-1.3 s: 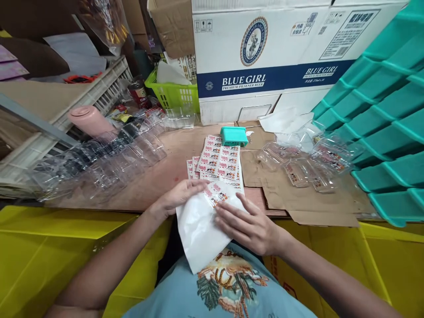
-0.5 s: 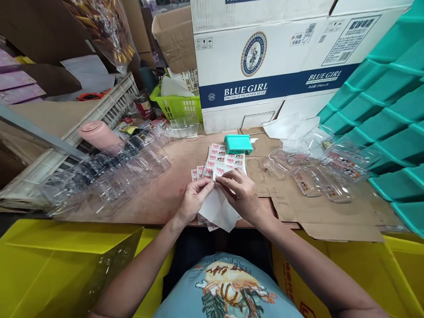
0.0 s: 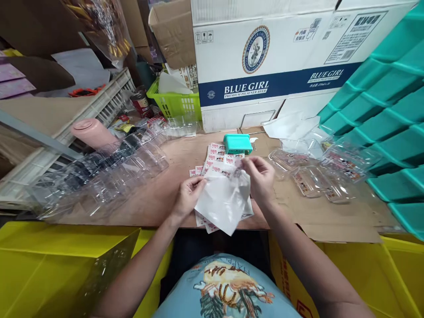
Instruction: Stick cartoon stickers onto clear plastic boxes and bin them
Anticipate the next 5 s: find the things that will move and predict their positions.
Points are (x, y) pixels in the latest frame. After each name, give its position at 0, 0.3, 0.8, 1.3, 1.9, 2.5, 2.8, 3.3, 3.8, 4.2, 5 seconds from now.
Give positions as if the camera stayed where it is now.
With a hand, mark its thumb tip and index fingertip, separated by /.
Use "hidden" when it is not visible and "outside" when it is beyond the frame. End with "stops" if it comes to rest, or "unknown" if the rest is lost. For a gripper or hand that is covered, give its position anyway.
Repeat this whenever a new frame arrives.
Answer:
clear plastic box: hidden hidden hidden hidden (136, 160) (168, 162) (188, 167) (215, 184) (218, 187) (218, 186) (220, 190)
cartoon sticker: (233, 161) (231, 157) (221, 158) (235, 157) (170, 127) (184, 118) (208, 108) (221, 186) (223, 188) (223, 187) (223, 192)
left hand: (206, 182)/(208, 182) (221, 183)/(230, 169) (211, 189)/(224, 172) (182, 170)/(175, 146) (151, 169)/(149, 154) (173, 171)/(179, 160) (198, 170)/(201, 170) (220, 189)/(221, 179) (225, 193)/(227, 186) (224, 194)/(226, 186) (217, 185)/(223, 188)
right hand: (244, 159)/(243, 166) (237, 163)/(237, 167) (229, 172)/(221, 157) (242, 162)/(240, 158) (150, 156)/(172, 128) (188, 155)/(185, 128) (202, 152)/(208, 114) (243, 215)/(228, 192) (247, 211)/(232, 193) (243, 209)/(230, 193) (241, 206)/(229, 195)

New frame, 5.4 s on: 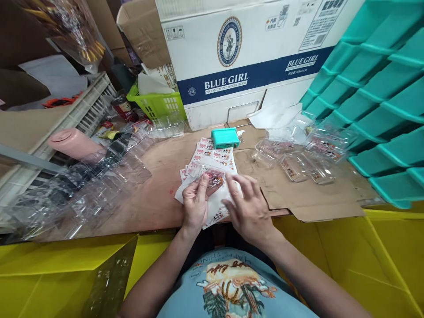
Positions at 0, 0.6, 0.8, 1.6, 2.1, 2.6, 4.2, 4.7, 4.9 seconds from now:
white sticker backing sheet: (213, 199) (204, 194) (209, 192) (208, 203) (212, 204) (212, 205) (78, 207) (144, 145) (173, 119)
clear plastic box: (211, 181) (312, 136) (297, 141) hidden hidden hidden hidden hidden hidden
cartoon sticker: hidden (202, 170) (205, 168) (207, 170) (208, 172) hidden (210, 137) (221, 138) (253, 133)
left hand: (208, 177)/(212, 177) (201, 180)/(190, 165) (204, 177)/(198, 173) (198, 174)/(200, 173) (199, 179)/(203, 179) (202, 178)/(205, 176) (140, 188)/(93, 168) unknown
right hand: (223, 200)/(224, 174) (308, 144)/(319, 127) (264, 151)/(268, 132) (201, 172)/(199, 171) (212, 164)/(212, 170) (206, 176)/(202, 179) (215, 166)/(221, 142) (222, 174)/(228, 147) (251, 166)/(260, 139)

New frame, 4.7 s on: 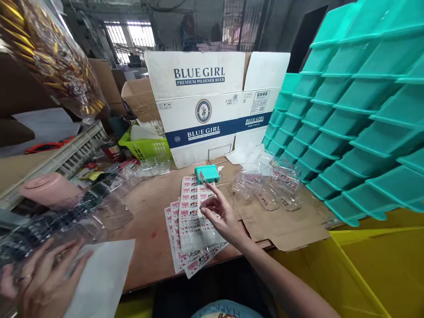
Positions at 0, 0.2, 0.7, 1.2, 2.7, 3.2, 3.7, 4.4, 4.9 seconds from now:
white sticker backing sheet: (136, 187) (161, 165) (210, 123) (245, 147) (242, 151) stops
clear plastic box: hidden hidden hidden hidden hidden (84, 228) (140, 220) (194, 225) (195, 223)
cartoon sticker: (201, 178) (225, 172) (280, 131) (257, 135) (253, 151) (124, 179) (143, 166) (197, 226) (198, 223)
right hand: (203, 210)/(208, 185) (226, 200)/(231, 177) (273, 148)/(282, 135) (267, 151)/(263, 137) (257, 188)/(260, 161) (114, 217)/(128, 180) (144, 209)/(151, 169) (226, 240)/(206, 228) (225, 240)/(207, 228)

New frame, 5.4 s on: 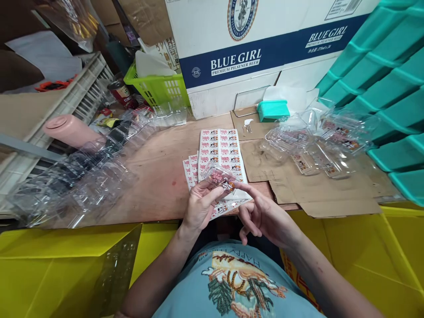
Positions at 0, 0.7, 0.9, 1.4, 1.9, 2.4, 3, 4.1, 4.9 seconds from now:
clear plastic box: (219, 181) (223, 181) (222, 179) (225, 179) (351, 133) hidden hidden hidden hidden
full cartoon sticker sheet: (221, 156) (221, 156) (221, 156) (221, 156) (221, 156) (219, 166) (216, 168) (201, 178) (206, 181)
left hand: (226, 189)/(224, 178) (217, 178)/(219, 179) (219, 177)/(221, 179) (226, 176)/(226, 174) (207, 164)/(203, 154) (210, 144)/(204, 140) (203, 141)/(198, 132) (185, 164)/(185, 161) (190, 170)/(191, 166)
right hand: (254, 199)/(232, 185) (247, 197)/(233, 183) (239, 199)/(234, 179) (237, 195)/(245, 164) (345, 133)/(364, 111) (229, 137)/(228, 128) (217, 134)/(216, 132) (190, 156)/(187, 155) (193, 158)/(193, 163)

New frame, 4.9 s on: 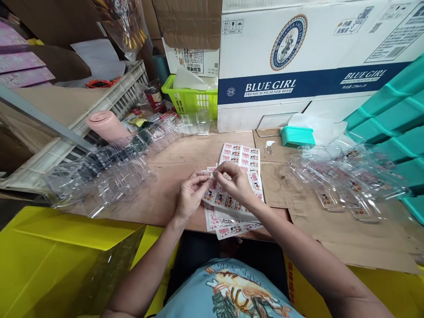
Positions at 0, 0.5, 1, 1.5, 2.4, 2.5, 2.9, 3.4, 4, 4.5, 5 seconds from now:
clear plastic box: hidden hidden hidden (124, 177) (173, 174) (196, 184) (230, 190) (236, 190) stops
full cartoon sticker sheet: (227, 198) (220, 208) (213, 206) stops
cartoon sticker: (211, 175) (225, 162) (219, 169) (165, 135) (185, 134) (207, 153) (235, 192) (239, 192) stops
left hand: (212, 183)/(213, 179) (217, 181)/(221, 168) unknown
right hand: (217, 171)/(216, 177) (232, 156)/(228, 159) (225, 173)/(223, 174) (154, 175)/(167, 144) (181, 181)/(186, 144) (209, 195)/(214, 162) (262, 216)/(249, 200) (258, 216)/(250, 202) (255, 212)/(248, 201) (255, 211)/(249, 199) (256, 203)/(246, 197)

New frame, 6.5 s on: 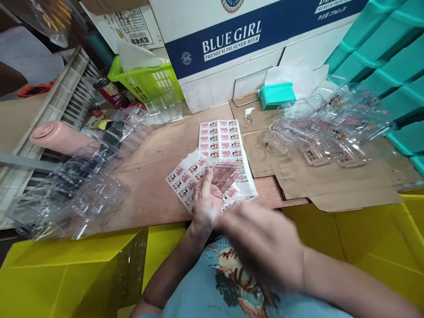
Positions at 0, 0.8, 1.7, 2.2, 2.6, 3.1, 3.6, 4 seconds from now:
clear plastic box: (222, 178) (227, 179) (227, 179) (226, 180) (227, 181) (230, 182) (255, 164) (361, 112)
full cartoon sticker sheet: (191, 184) (191, 184) (191, 184) (191, 184) (191, 184) (191, 184) (191, 184) (201, 192)
left hand: (211, 169)/(224, 167) (214, 170)/(221, 168) (213, 170)/(221, 169) (211, 170)/(221, 169) (222, 176)/(224, 176) (228, 177)/(230, 176) (246, 162)/(255, 162) (193, 168)/(187, 163)
right hand: (229, 217)/(219, 215) (246, 182)/(247, 185) (243, 180)/(244, 182) (240, 178)/(242, 182) (239, 179)/(242, 182) (248, 180)/(254, 176) (266, 171)/(279, 144) (346, 102)/(374, 77)

